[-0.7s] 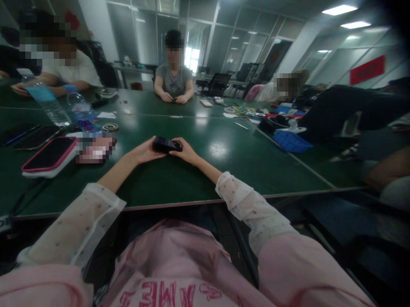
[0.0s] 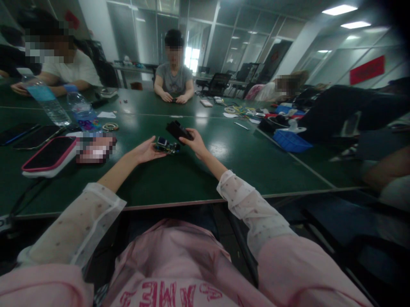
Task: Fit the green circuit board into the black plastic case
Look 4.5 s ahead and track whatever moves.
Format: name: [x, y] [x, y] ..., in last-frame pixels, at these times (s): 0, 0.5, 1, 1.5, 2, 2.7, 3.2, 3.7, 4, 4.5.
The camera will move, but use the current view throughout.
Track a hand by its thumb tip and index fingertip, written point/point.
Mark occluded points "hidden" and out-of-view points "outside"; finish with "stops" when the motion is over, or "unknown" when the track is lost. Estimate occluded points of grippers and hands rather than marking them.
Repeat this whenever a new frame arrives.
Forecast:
black plastic case: [179, 132] [185, 138] [185, 138] [185, 138] [186, 137] [176, 132] [172, 128] [170, 127] [169, 130] [168, 134]
green circuit board: [167, 146] [166, 146] [167, 146] [167, 146] [167, 142] [165, 141] [163, 139] [163, 138] [161, 139] hidden
left hand: [156, 137]/[165, 143] [156, 137]/[165, 143] [156, 137]/[165, 142] [157, 140]/[165, 143] [160, 139]/[165, 138] [162, 136]/[165, 136] [162, 135]/[165, 134] [161, 133]/[165, 132] [159, 132]/[164, 134] [162, 129]/[165, 132]
right hand: [180, 137]/[185, 129] [185, 145]/[190, 135] [184, 144]/[190, 135] [185, 143]/[191, 131] [184, 140]/[190, 126] [178, 137]/[179, 125] [174, 134]/[175, 122] [172, 133]/[173, 121] [170, 137]/[170, 124] [170, 140]/[169, 127]

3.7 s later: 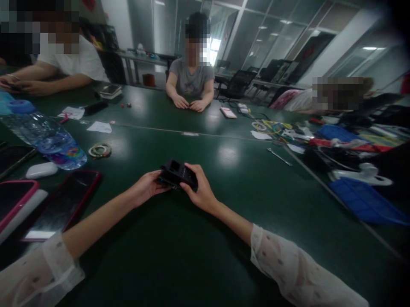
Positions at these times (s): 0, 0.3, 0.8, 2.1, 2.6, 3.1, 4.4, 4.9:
black plastic case: [180, 175] [177, 177] [175, 179] [174, 178] [174, 177] [178, 175] [200, 159] [198, 161]
green circuit board: [168, 182] [164, 180] hidden hidden hidden [165, 179] [175, 173] [173, 173]
left hand: [166, 174]/[171, 172] [162, 171]/[169, 171] [167, 172]/[171, 172] [167, 174]/[170, 171] [163, 167]/[170, 170] [163, 169]/[170, 170] [166, 182]/[165, 167] [165, 180]/[165, 164]
right hand: [182, 185]/[185, 165] [178, 188]/[180, 168] [177, 190]/[178, 170] [176, 190]/[177, 172] [176, 188]/[178, 171] [180, 186]/[182, 168] [200, 166]/[205, 156] [200, 167]/[204, 157]

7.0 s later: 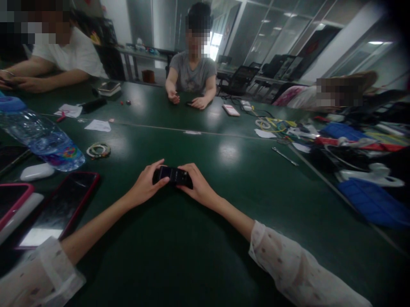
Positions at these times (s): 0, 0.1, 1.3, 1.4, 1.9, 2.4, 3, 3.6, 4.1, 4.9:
black plastic case: [173, 176] [173, 178] [178, 176] [178, 176] [176, 175] [178, 172] [200, 158] [198, 161] stops
left hand: [168, 178]/[163, 160] [166, 174]/[164, 161] [166, 170]/[167, 161] [166, 171]/[169, 165] [166, 168]/[171, 167] [162, 161]/[170, 168] [165, 169]/[170, 168] [165, 171]/[170, 168] [164, 171]/[170, 167] [161, 168]/[168, 167]
right hand: [180, 186]/[178, 169] [180, 188]/[177, 171] [185, 177]/[181, 169] [184, 178]/[180, 169] [184, 175]/[180, 170] [180, 183]/[182, 166] [199, 164]/[206, 154] [197, 168]/[204, 154] stops

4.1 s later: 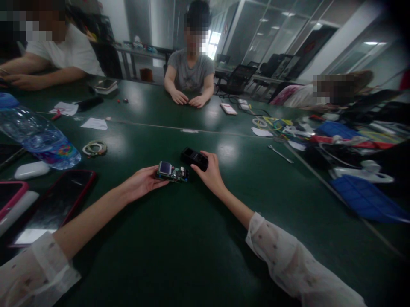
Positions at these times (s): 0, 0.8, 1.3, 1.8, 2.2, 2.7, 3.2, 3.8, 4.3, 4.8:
black plastic case: [195, 159] [194, 159] [197, 155] [181, 166] [176, 170] stops
left hand: [161, 169]/[167, 165] [158, 166]/[165, 165] [158, 165]/[165, 164] [159, 164]/[166, 164] [156, 160]/[165, 166] [162, 167]/[169, 165] [161, 167]/[168, 165] [163, 169]/[168, 164] [163, 166]/[168, 166] [157, 162]/[165, 164]
right hand: [193, 165]/[200, 152] [195, 166]/[199, 153] [196, 163]/[204, 150] [182, 175]/[186, 159] [178, 179]/[180, 162] [177, 181]/[179, 163] [177, 183]/[180, 165] [176, 187]/[177, 168] [175, 184]/[177, 169] [176, 183]/[178, 166]

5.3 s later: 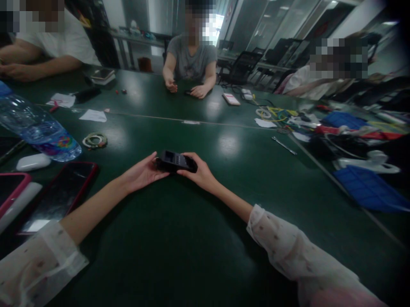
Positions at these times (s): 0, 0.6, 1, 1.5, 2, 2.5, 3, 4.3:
black plastic case: [177, 162] [183, 157] [204, 142] [199, 147] stops
green circuit board: hidden [167, 165] [175, 164] stops
right hand: [178, 173]/[181, 157] [183, 166]/[189, 150] [203, 149]/[211, 140] [198, 154]/[204, 143] [198, 154]/[205, 142] [198, 154]/[204, 142] stops

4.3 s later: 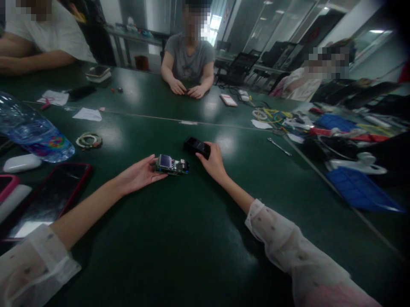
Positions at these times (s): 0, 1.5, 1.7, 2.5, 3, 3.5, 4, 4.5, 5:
black plastic case: [197, 148] [171, 165] [171, 165] [170, 161] [170, 163] [172, 164] stops
left hand: [155, 157]/[164, 157] [160, 164]/[166, 157] [160, 166]/[166, 156] [156, 162]/[163, 154] [158, 163]/[164, 153] [158, 162]/[165, 154] [160, 162]/[167, 157] [157, 157]/[164, 158] [156, 157]/[163, 158]
right hand: [198, 152]/[204, 142] [177, 176]/[175, 154] [177, 177]/[175, 154] [183, 169]/[180, 159] [184, 173]/[180, 159] [181, 173]/[179, 160] [175, 181]/[176, 160] [176, 177]/[176, 158] [177, 176]/[177, 159]

